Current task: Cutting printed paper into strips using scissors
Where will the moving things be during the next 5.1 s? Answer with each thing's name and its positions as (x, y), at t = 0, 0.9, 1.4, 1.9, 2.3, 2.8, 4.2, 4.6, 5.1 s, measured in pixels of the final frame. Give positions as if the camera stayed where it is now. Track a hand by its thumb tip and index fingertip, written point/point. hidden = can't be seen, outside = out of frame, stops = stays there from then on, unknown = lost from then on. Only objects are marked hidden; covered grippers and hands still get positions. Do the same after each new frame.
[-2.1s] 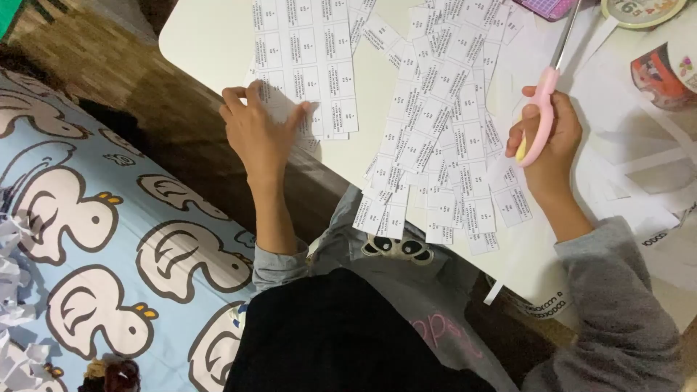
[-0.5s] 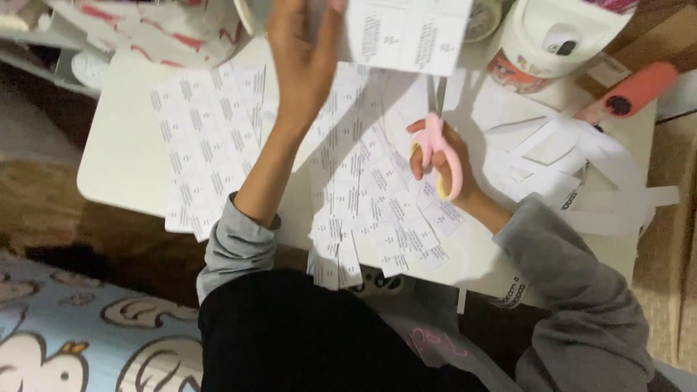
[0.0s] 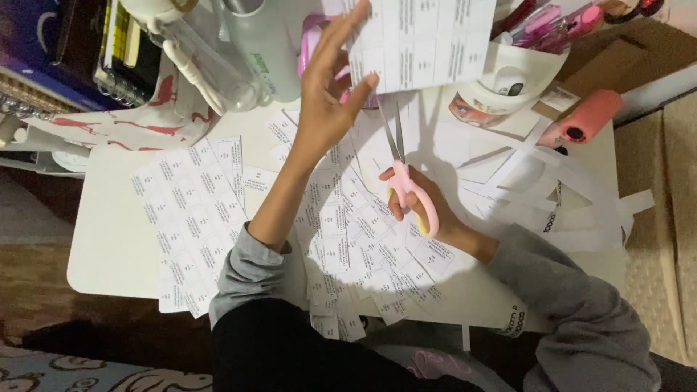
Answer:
pink-handled scissors: (403, 176) (413, 156) (415, 156) (419, 159) (418, 154) (417, 154) (422, 159) stops
printed label sheet: (423, 41) (432, 56) (438, 68) (441, 71) (440, 71) (440, 71) (445, 78) (430, 78) (432, 80)
left hand: (379, 71)/(358, 9) (405, 92)/(384, 31) (410, 97)/(390, 38) (415, 97)/(396, 42) (414, 99)/(394, 43) (414, 98)/(392, 43) (415, 99)/(412, 49) (407, 90)/(404, 41) (412, 99)/(414, 52)
right hand: (405, 191)/(383, 182) (413, 172)/(394, 168) (417, 171)/(395, 168) (416, 174)/(399, 168) (418, 170)/(399, 168) (414, 170)/(400, 168) (416, 171)/(403, 166) (409, 178)/(398, 173) (409, 181)/(397, 169)

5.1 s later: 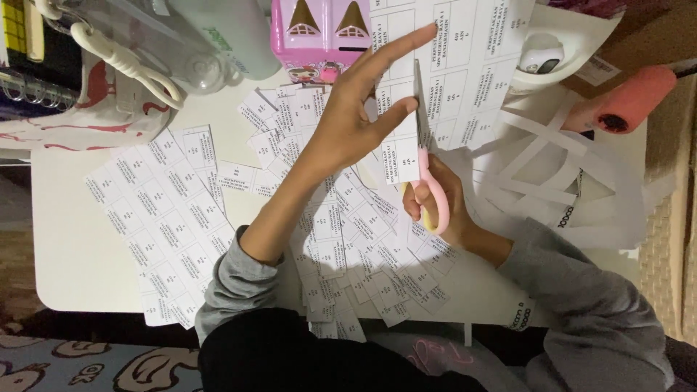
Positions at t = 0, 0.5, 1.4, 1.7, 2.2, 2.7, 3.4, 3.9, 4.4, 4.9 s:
pink-handled scissors: (424, 161) (426, 162) (429, 160) (428, 160) (434, 158) (431, 154) (438, 184) (436, 181) (428, 172) (444, 189)
printed label sheet: (449, 74) (450, 75) (457, 82) (456, 82) (466, 87) (459, 87) (464, 80) (463, 79) (434, 82) (426, 84)
left hand: (421, 97)/(426, 34) (425, 99)/(425, 33) (422, 93)/(425, 34) (420, 94)/(425, 34) (424, 110)/(434, 44) (427, 108)/(429, 41) (413, 102)/(427, 42) (414, 102)/(428, 42) (399, 80)/(402, 17) (409, 82)/(411, 16)
right hand: (414, 188)/(399, 168) (411, 186)/(401, 172) (417, 186)/(407, 164) (411, 182)/(410, 176) (423, 181)/(412, 169) (420, 178)/(416, 173) (424, 188)/(408, 171) (418, 184)/(411, 171) (420, 187)/(404, 174) (431, 184)/(409, 171)

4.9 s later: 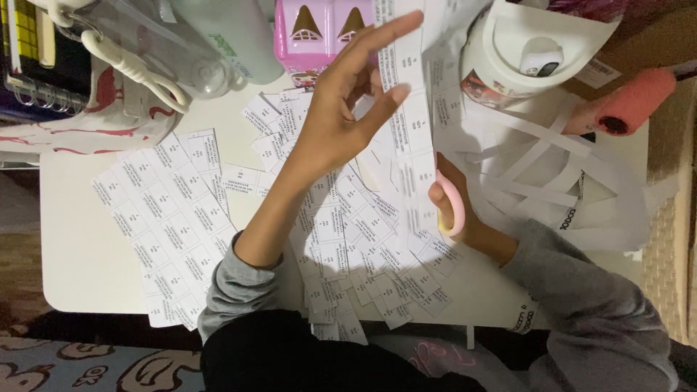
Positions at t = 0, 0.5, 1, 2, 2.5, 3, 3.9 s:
pink-handled scissors: (446, 191) (446, 160) (444, 160) (443, 161) (449, 155) (449, 159) (455, 150)
printed label sheet: (427, 87) (459, 73) (459, 74) (457, 72) (458, 83) (460, 83) (487, 56)
left hand: (410, 86)/(413, 22) (427, 118)/(438, 55) (426, 118)/(437, 53) (425, 121)/(437, 64) (429, 135)/(447, 81) (429, 135)/(448, 86) (434, 147)/(458, 100)
right hand: (433, 186)/(412, 173) (438, 179)/(416, 149) (436, 182)/(416, 152) (431, 183)/(417, 160) (440, 178)/(421, 150) (434, 182)/(423, 148) (444, 171)/(427, 150)

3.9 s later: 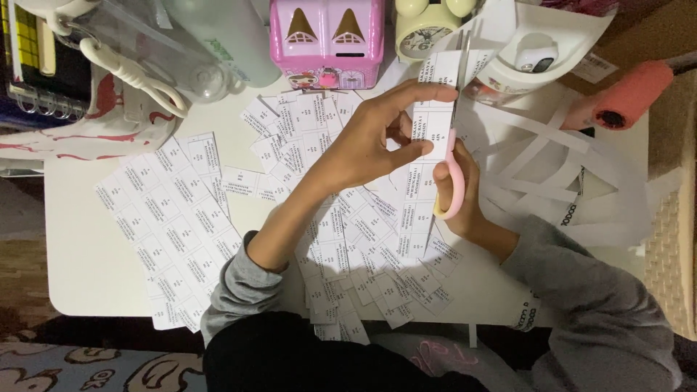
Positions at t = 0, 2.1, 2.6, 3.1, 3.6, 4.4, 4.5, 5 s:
pink-handled scissors: (452, 147) (386, 205) (409, 171) (404, 142) (409, 140) stops
printed label sheet: (479, 52) (253, 121) (352, 89) (356, 67) (367, 68) stops
printed label strip: (427, 152) (341, 220) stops
left hand: (429, 145)/(452, 97) (261, 119)/(196, 74) (353, 98)/(327, 58) (370, 89)/(348, 45) (378, 93)/(358, 52) stops
right hand: (441, 169)/(424, 149) (384, 234)/(373, 207) (408, 200)/(387, 182) (412, 163)/(385, 154) (414, 161)/(388, 152) (414, 164)/(391, 152) (411, 163)/(392, 151) (404, 160)/(394, 151)

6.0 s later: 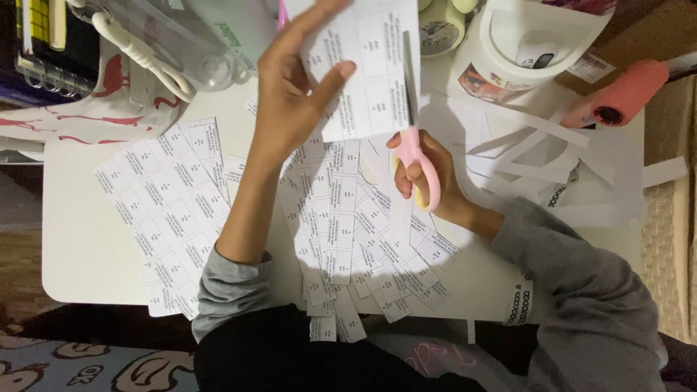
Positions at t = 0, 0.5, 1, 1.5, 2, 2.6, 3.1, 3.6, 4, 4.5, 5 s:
pink-handled scissors: (412, 139) (419, 146) (418, 152) (432, 141) (430, 136) (423, 157) (439, 169) (438, 169) (452, 164) (451, 165) (433, 182)
printed label sheet: (359, 65) (374, 69) (373, 70) (394, 77) (393, 75) (379, 88) (402, 91) (402, 94) (421, 102) (422, 102) (383, 105)
left hand: (356, 61)/outside (374, 72)/(365, 16) (372, 75)/(363, 14) (389, 90)/(385, 30) (389, 88)/(385, 29) (370, 66)/(356, 6) (396, 87)/(385, 28) (399, 90)/(386, 27) (414, 105)/(411, 46) (413, 105)/(411, 46) (384, 79)/(374, 19)
right hand: (405, 164)/(393, 151) (411, 162)/(396, 141) (404, 155)/(408, 163) (418, 159)/(406, 142) (410, 147)/(406, 146) (398, 158)/(406, 156) (420, 141)/(415, 142) (421, 146)/(416, 140) (428, 136)/(428, 136) (434, 138)/(428, 135) (411, 154)/(409, 158)

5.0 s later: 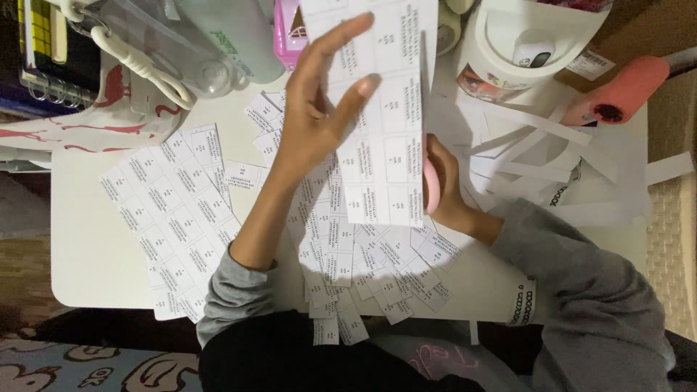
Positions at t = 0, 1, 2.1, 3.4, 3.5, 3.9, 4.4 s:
pink-handled scissors: (431, 183) (434, 173) (441, 166) (446, 156) (445, 154) (440, 118) (398, 140)
printed label sheet: (376, 109) (384, 122) (400, 129) (403, 134) (402, 135) (356, 104) (336, 94)
left hand: (376, 83)/(364, 24) (392, 99)/(383, 32) (407, 116)/(404, 48) (410, 127)/(413, 61) (408, 125)/(412, 61) (369, 97)/(367, 30) (336, 60)/(322, 2)
right hand: (408, 155)/(406, 159) (409, 155)/(405, 142) (427, 139)/(416, 136) (426, 133)/(420, 129) (422, 136)/(418, 134) (424, 133)/(411, 124) (380, 170)/(387, 151)

